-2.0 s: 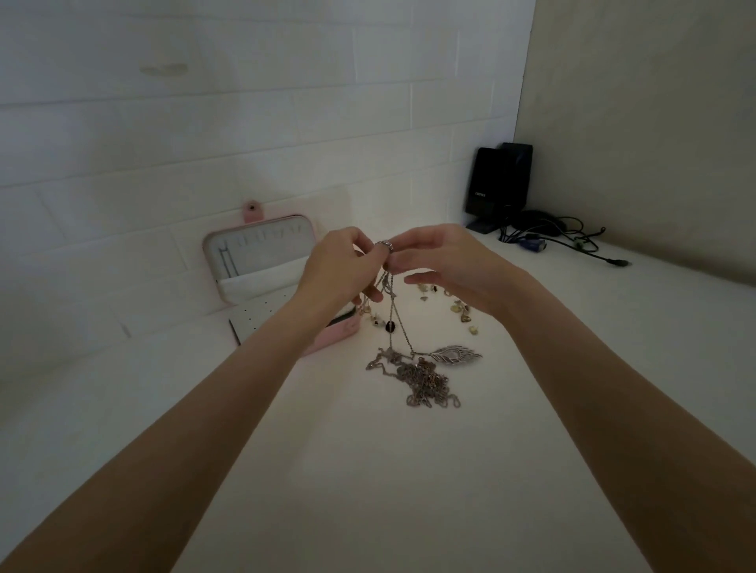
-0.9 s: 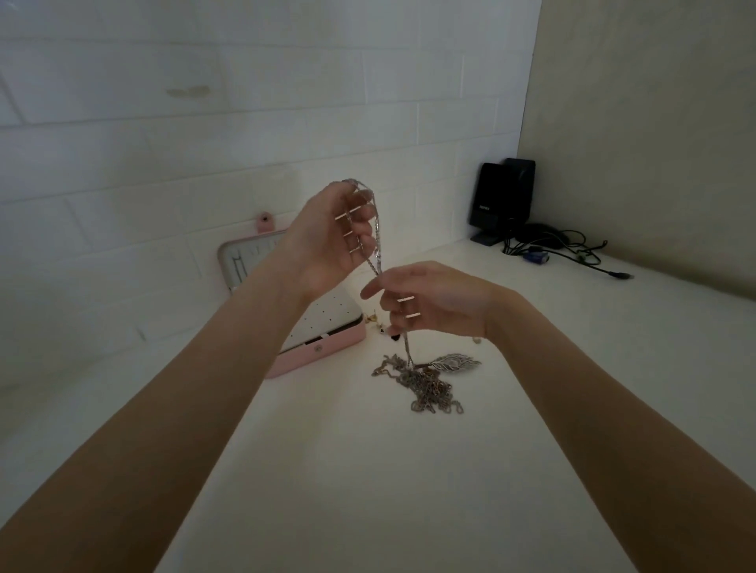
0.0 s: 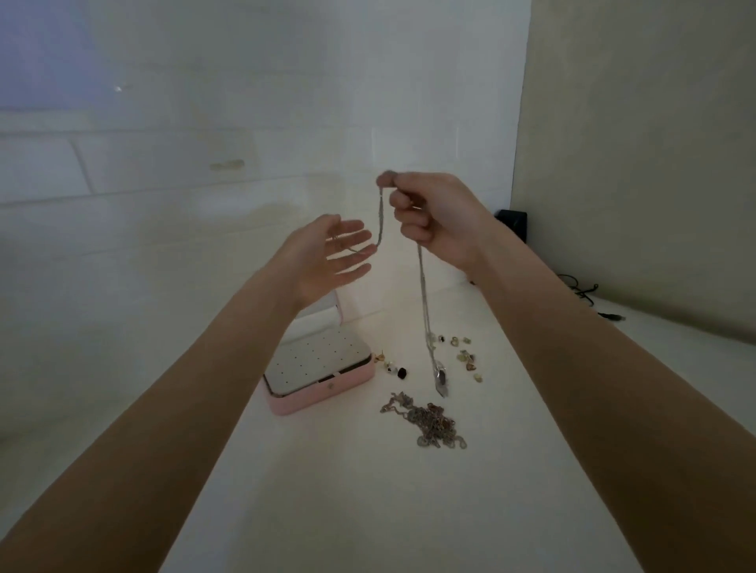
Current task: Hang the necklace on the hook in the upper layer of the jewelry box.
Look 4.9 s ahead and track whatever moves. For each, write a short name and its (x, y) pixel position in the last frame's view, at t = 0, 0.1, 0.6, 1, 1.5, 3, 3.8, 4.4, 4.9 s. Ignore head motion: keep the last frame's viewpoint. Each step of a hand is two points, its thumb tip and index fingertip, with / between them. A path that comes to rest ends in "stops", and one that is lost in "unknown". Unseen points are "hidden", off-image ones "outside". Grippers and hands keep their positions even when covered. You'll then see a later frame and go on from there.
silver necklace with leaf pendant: (423, 289) (403, 268) (326, 261) (279, 280) (310, 274) (318, 284) (318, 290) (314, 306) (309, 314)
left hand: (343, 219)/(364, 229) (354, 226)/(372, 242) (301, 231)/(309, 245) (277, 226)/(284, 238) (265, 264)/(265, 256) (269, 296)/(269, 293) (268, 291)/(260, 282) (261, 307)/(250, 299) (267, 322)/(267, 319)
right hand: (395, 184)/(381, 188) (373, 152)/(356, 150) (373, 236)/(375, 244) (264, 226)/(268, 258) (260, 258)/(268, 258) (271, 239)/(276, 241) (267, 238)/(273, 240) (265, 263)/(270, 267) (257, 280)/(262, 283)

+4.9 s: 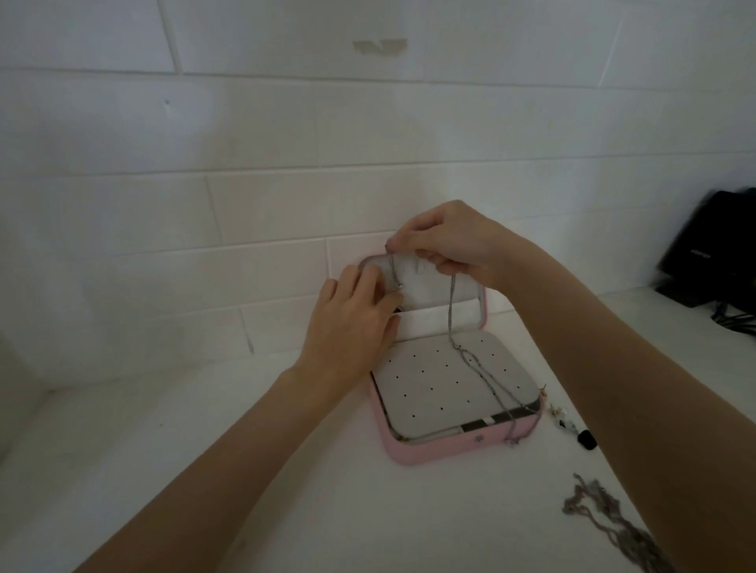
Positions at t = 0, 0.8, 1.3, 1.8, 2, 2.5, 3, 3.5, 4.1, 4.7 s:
silver necklace with leaf pendant: (451, 313) (456, 311) (459, 318) (452, 340) (447, 335) (446, 331) (454, 342) (436, 276) (406, 264) (393, 233)
left hand: (388, 311)/(385, 303) (379, 296)/(382, 293) (374, 278)/(367, 280) (364, 283)/(355, 281) (370, 265)/(354, 262) (363, 267)/(357, 259) (401, 311)/(400, 305) (403, 309)/(403, 303) (386, 223)/(389, 222) (371, 248)/(375, 251)
right hand: (389, 248)/(391, 251) (391, 251)/(397, 253) (397, 250)/(404, 250) (378, 242)/(387, 242) (375, 231)/(381, 235) (396, 243)/(399, 249) (410, 304)/(414, 307) (433, 249)/(436, 249) (395, 216)/(392, 216) (404, 225)/(399, 225)

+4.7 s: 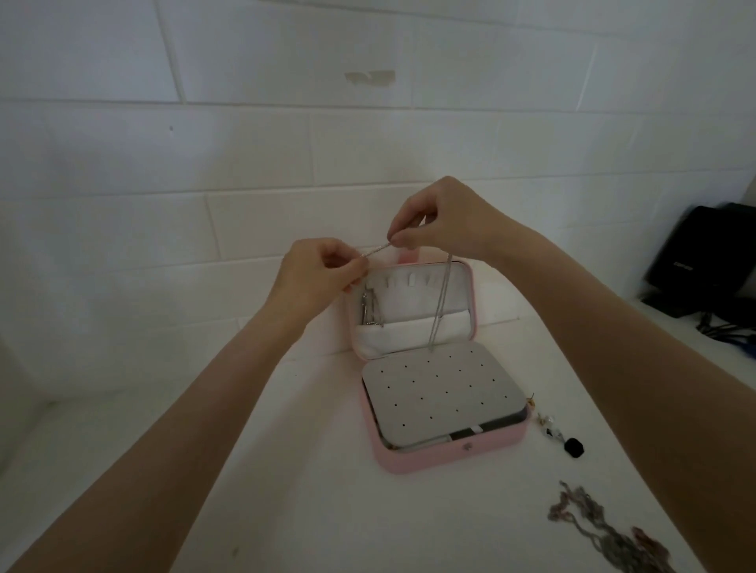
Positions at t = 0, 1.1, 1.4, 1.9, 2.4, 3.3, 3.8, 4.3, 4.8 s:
silver necklace with leaf pendant: (384, 248) (429, 249) (440, 274) (457, 219) (420, 280) (474, 198) (482, 291) (458, 258) (431, 212)
left hand: (363, 262)/(366, 265) (378, 294)/(386, 288) (377, 305)/(372, 305) (388, 293)/(384, 291) (388, 209)/(390, 208) (467, 241)/(474, 265) (507, 125)/(523, 147) (444, 78)/(467, 77) (349, 179)/(360, 180)
right hand: (394, 241)/(390, 240) (445, 209)/(462, 230) (476, 263)/(493, 257) (495, 153)/(499, 174) (460, 261)/(471, 279) (513, 135)/(513, 156) (497, 159)/(482, 185) (451, 235)/(419, 250) (446, 216)/(442, 222)

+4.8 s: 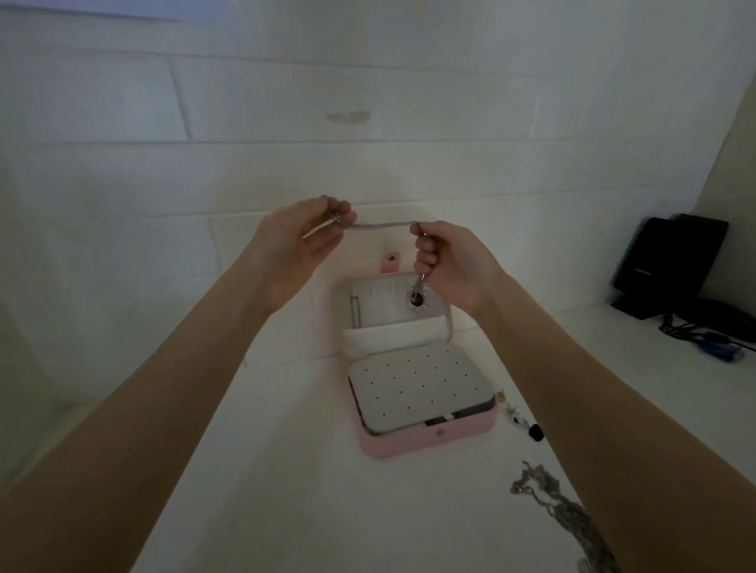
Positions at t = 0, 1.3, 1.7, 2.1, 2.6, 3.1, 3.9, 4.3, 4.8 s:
silver necklace with leaf pendant: (402, 227) (372, 222) (387, 235) (397, 243) (394, 243) (372, 250) (372, 261) (363, 265) (368, 267)
left hand: (331, 201)/(339, 202) (361, 144)/(375, 137) (371, 143)/(386, 134) (382, 154)/(397, 147) (386, 159)/(401, 153) (369, 168)/(384, 162) (371, 180)/(386, 177) (373, 186)/(389, 183) (371, 182)/(385, 177)
right hand: (418, 230)/(412, 235) (360, 249)/(361, 254) (394, 290)/(397, 288) (413, 296)/(405, 297) (406, 297)/(393, 299) (387, 291)/(377, 274) (383, 305)/(375, 294) (376, 275)/(375, 276) (396, 290)/(391, 291)

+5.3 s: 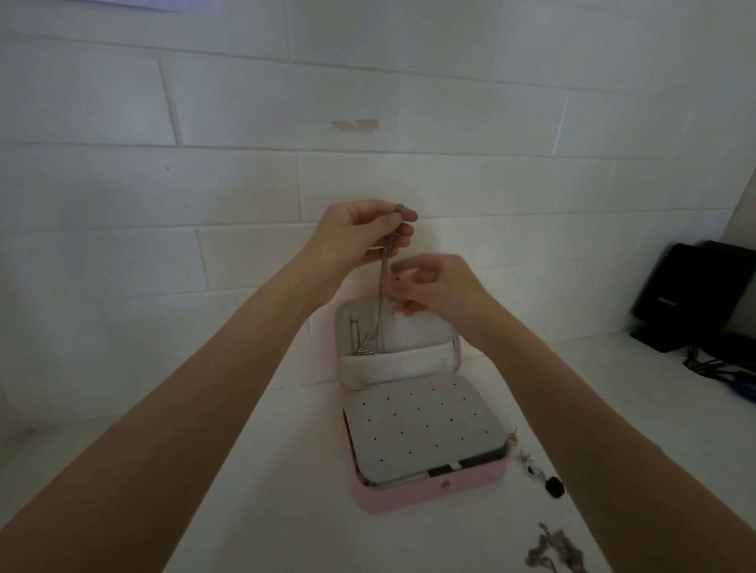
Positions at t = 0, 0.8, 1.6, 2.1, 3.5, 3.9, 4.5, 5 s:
silver necklace with leaf pendant: (382, 295) (374, 320) (376, 325) (386, 322) (376, 335) (378, 336) stops
left hand: (398, 218)/(414, 220) (371, 298)/(370, 298) (365, 306)/(364, 305) (367, 318)/(357, 310) (354, 317)/(346, 324) (354, 337)/(345, 344) (368, 338)/(361, 346) (372, 365)/(377, 363)
right hand: (385, 286)/(390, 277) (397, 284)/(409, 280) (408, 306)/(413, 306) (414, 323)/(420, 323) (407, 328)/(394, 344) (407, 332)/(403, 334) (417, 343)/(406, 342) (397, 340)/(402, 342)

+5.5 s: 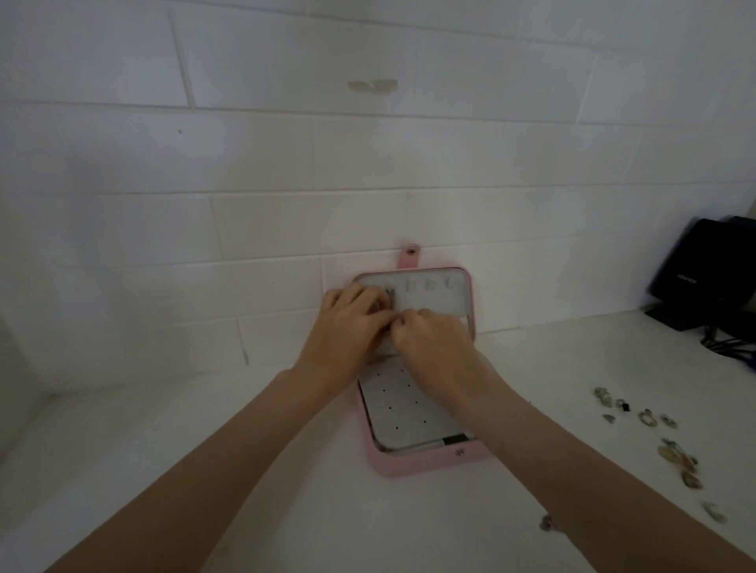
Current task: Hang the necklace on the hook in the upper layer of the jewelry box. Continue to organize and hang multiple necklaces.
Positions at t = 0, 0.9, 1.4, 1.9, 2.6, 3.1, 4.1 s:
tangled bunch of chain necklaces: (549, 523) (549, 523) (549, 523) (549, 523) (549, 523) (549, 523) outside
left hand: (386, 324)/(393, 317) (380, 283)/(370, 288) (377, 287)/(376, 288) (379, 343)/(368, 341) (390, 326)/(385, 323) (378, 337)/(370, 326) (593, 524)/(592, 500)
right hand: (427, 384)/(414, 362) (399, 269)/(405, 285) (405, 306)/(409, 320) (448, 303)/(440, 301) (421, 322)/(417, 325) (434, 314)/(423, 312) (598, 550)/(611, 535)

